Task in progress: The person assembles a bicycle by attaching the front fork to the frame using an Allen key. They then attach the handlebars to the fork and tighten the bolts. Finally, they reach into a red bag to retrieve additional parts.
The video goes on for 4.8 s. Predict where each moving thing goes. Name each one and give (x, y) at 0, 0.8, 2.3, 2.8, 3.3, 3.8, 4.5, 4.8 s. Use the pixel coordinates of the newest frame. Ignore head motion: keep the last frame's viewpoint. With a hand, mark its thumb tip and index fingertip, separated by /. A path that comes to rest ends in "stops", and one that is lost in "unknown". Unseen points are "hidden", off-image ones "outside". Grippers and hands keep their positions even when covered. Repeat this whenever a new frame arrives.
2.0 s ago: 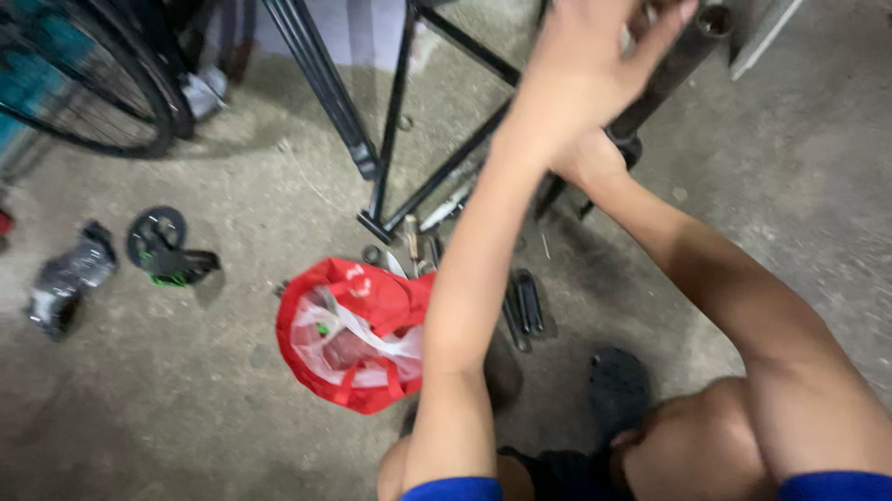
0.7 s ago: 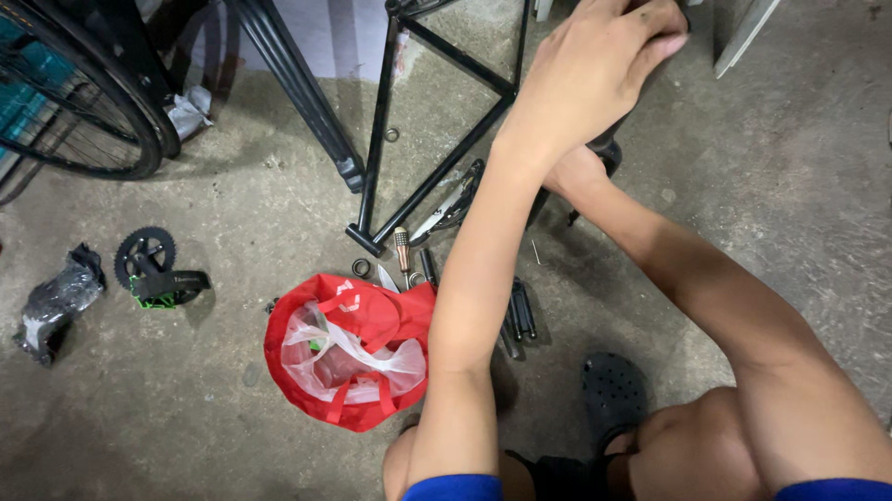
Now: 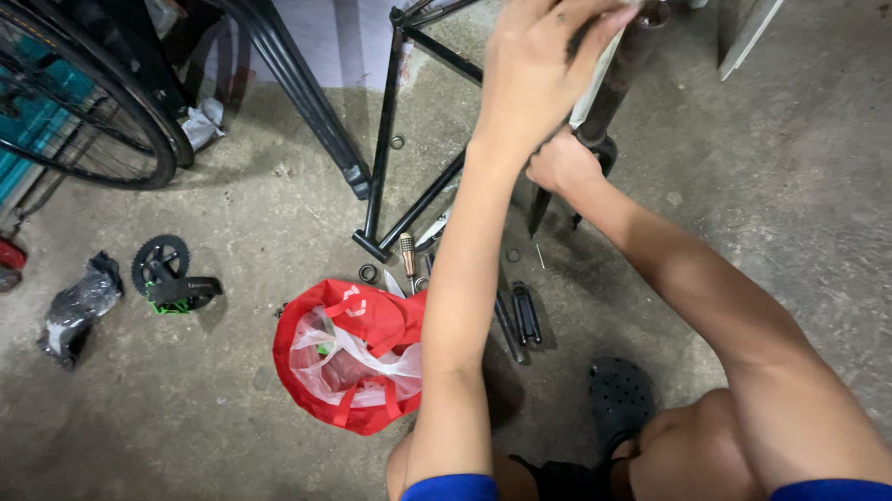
left hand: (626, 23)/(615, 1) (658, 36)/outside (585, 10)/(585, 6) (645, 35)/(611, 13) (660, 55)/(622, 16) (655, 83)/(629, 21) (642, 73)/(635, 42) (611, 57)/(600, 77)
right hand: (542, 167)/(544, 153) (526, 151)/(519, 116) (535, 161)/(543, 155) (522, 155)/(521, 123) (535, 164)/(524, 135) (526, 162)/(519, 129) (531, 164)/(519, 144) (536, 185)/(515, 164)

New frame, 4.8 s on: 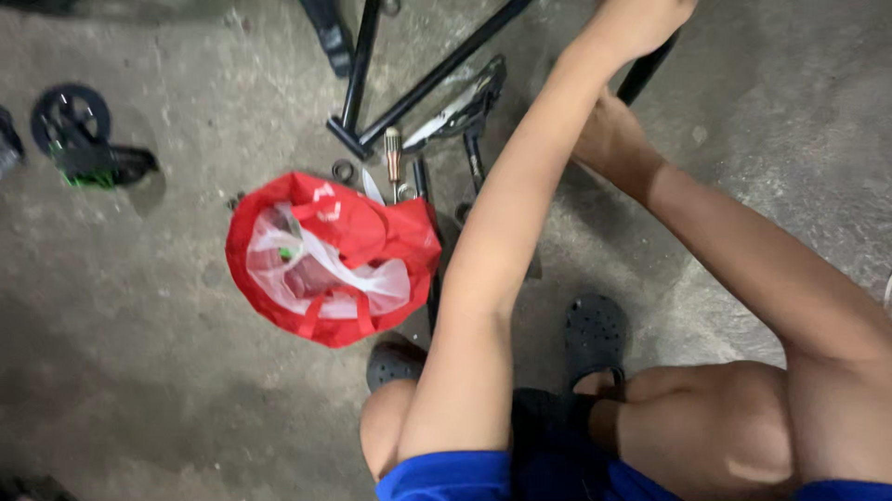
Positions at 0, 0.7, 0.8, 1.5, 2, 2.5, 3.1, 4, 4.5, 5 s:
black bicycle fork with rusty steerer tube: (648, 67) (614, 166) (618, 167) (725, 72) (682, 65) (715, 60) (722, 62) (716, 46) (712, 51) (689, 79)
black handlebar stem: (531, 271) (531, 271) (531, 271) (598, 269) outside (877, 43) outside (880, 41) (884, 44) hidden
left hand: outside/(671, 12) (777, 115)/(788, 64) (785, 125)/(797, 81) (755, 78)/(749, 15) (703, 64)/(695, 4) (733, 78)/(727, 18) (736, 80)/(738, 26) (727, 69)/(717, 21) (720, 76)/(712, 20) (705, 98)/(682, 52)
right hand: (576, 138)/(556, 110) (551, 293)/(544, 274) (553, 300)/(545, 279) (618, 263)/(602, 231) (769, 186)/(752, 131) (745, 185)/(730, 105) (656, 456)/(602, 406) (766, 88)/(758, 25) (827, 1)/outside unknown

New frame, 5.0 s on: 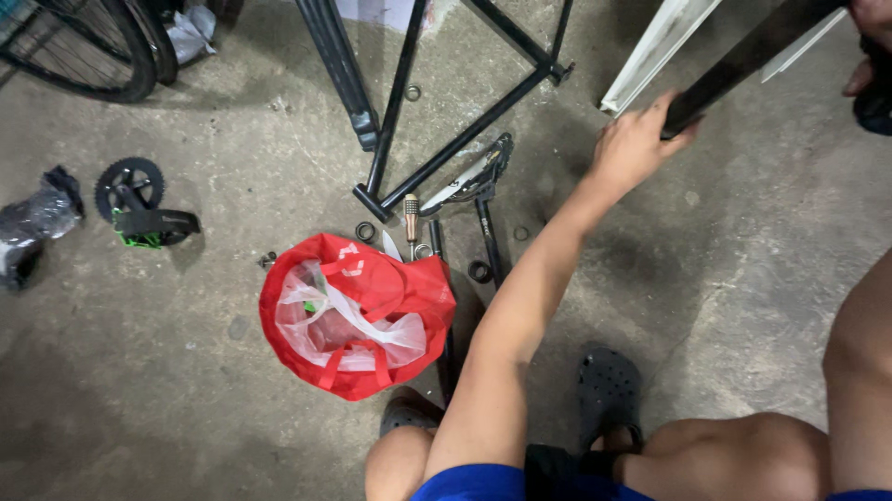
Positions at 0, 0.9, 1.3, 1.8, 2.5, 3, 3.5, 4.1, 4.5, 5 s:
black bicycle fork with rusty steerer tube: (680, 114) (677, 126) (674, 120) (652, 97) (647, 95) (658, 112) (657, 105) (662, 98) (655, 100) (657, 104)
left hand: (695, 133)/(674, 89) (696, 140)/(685, 100) (691, 135)/(682, 92) (668, 111)/(649, 65) (671, 105)/(652, 80) (685, 121)/(663, 94) (683, 116)/(659, 87) (685, 112)/(662, 84) (678, 111)/(655, 91) (684, 110)/(661, 95)

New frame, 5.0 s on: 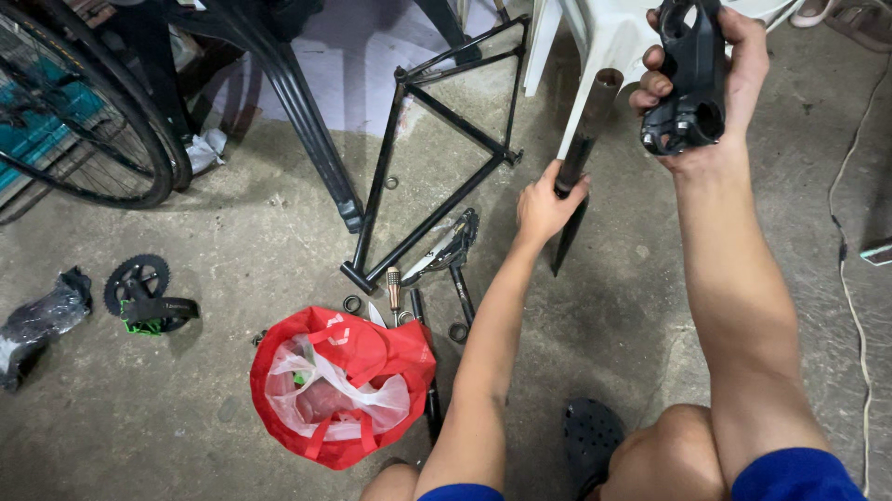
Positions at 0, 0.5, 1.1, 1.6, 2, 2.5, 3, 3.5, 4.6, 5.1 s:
black bicycle fork with rusty steerer tube: (569, 178) (565, 179) (566, 178) (566, 177) (565, 174) (560, 168) (574, 166) (572, 166) (562, 152) (573, 168)
black handlebar stem: (689, 75) (653, 81) (660, 94) (647, 110) (658, 95) (676, 104) (704, 100) (702, 94) (662, 123) (669, 118)
left hand: (588, 181)/(572, 171) (586, 180)/(569, 168) (586, 181)/(568, 165) (585, 181)/(566, 160) (587, 180)/(564, 156) (583, 178)/(556, 152) (594, 177)/(571, 153) (592, 177)/(568, 153) (592, 138)/(572, 117) (580, 109)/(635, 81)
right hand: (736, 20)/(663, 32) (710, 31)/(671, 31) (706, 34)/(665, 60) (677, 36)/(643, 60) (678, 37)/(661, 30) (684, 60)/(658, 66) (740, 36)/(679, 58) (750, 28)/(698, 59) (657, 63)/(609, 61) (661, 60)/(617, 67)

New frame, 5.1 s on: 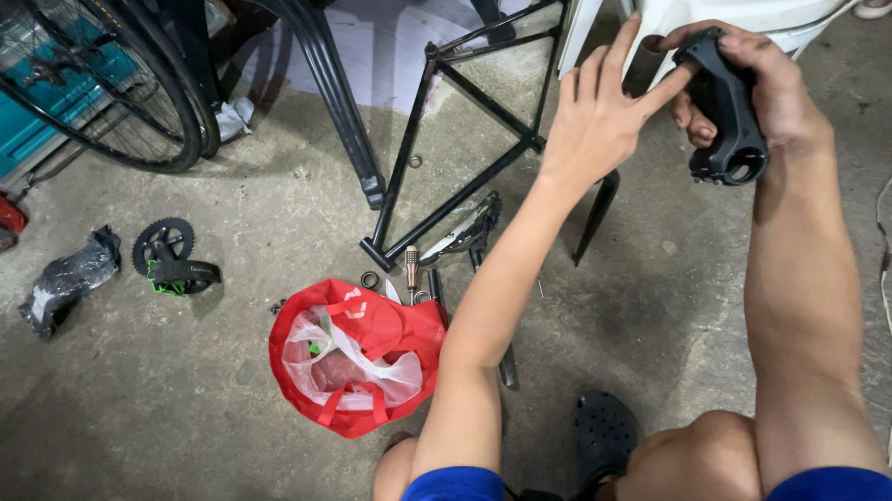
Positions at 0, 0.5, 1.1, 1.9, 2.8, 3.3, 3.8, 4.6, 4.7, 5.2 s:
black handlebar stem: (723, 107) (703, 116) (666, 121) (681, 119) (671, 138) stops
left hand: (624, 94)/(689, 65) (663, 153)/(686, 92) (601, 80)/(624, 61) (623, 82)/(644, 94) (638, 90)/(619, 81) (638, 90)/(629, 82) (620, 86)/(624, 108) (626, 84)/(621, 91) (622, 82)/(622, 99) (599, 99)/(602, 97)
right hand: (723, 43)/(671, 49) (697, 61)/(661, 46) (652, 83)/(666, 43) (671, 75)/(673, 35) (646, 113)/(673, 34) (647, 112)/(678, 32) (637, 121)/(675, 35) (638, 116)/(675, 27) (638, 118)/(676, 25) (634, 122)/(671, 23)

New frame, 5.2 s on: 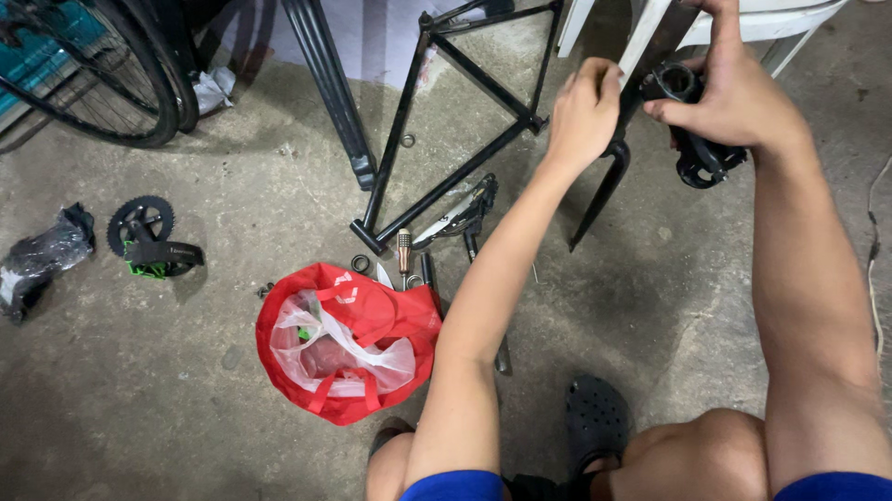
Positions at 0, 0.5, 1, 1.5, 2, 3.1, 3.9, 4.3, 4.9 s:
black bicycle fork with rusty steerer tube: (622, 128) (611, 131) (616, 131) (614, 135) (618, 135) (615, 110) (599, 123) (601, 111) (583, 107)
black handlebar stem: (693, 128) (733, 137) (639, 283) (564, 327) stops
left hand: (612, 79)/(613, 76) (624, 148)/(609, 109) (614, 134)/(607, 113) (601, 131)/(606, 117) (609, 139)/(611, 123) (365, 235)/(354, 220) (363, 268)/(359, 258) (369, 264)/(365, 251) (393, 215)/(384, 193)
right hand: (650, 105)/outside (703, 120)/(720, 57) (605, 285)/(610, 274) (575, 333)/(551, 312) (561, 320)/(541, 304) (620, 61)/(639, 61) (628, 67)/(651, 63) (618, 64)/(646, 51) (570, 108)/(585, 85)

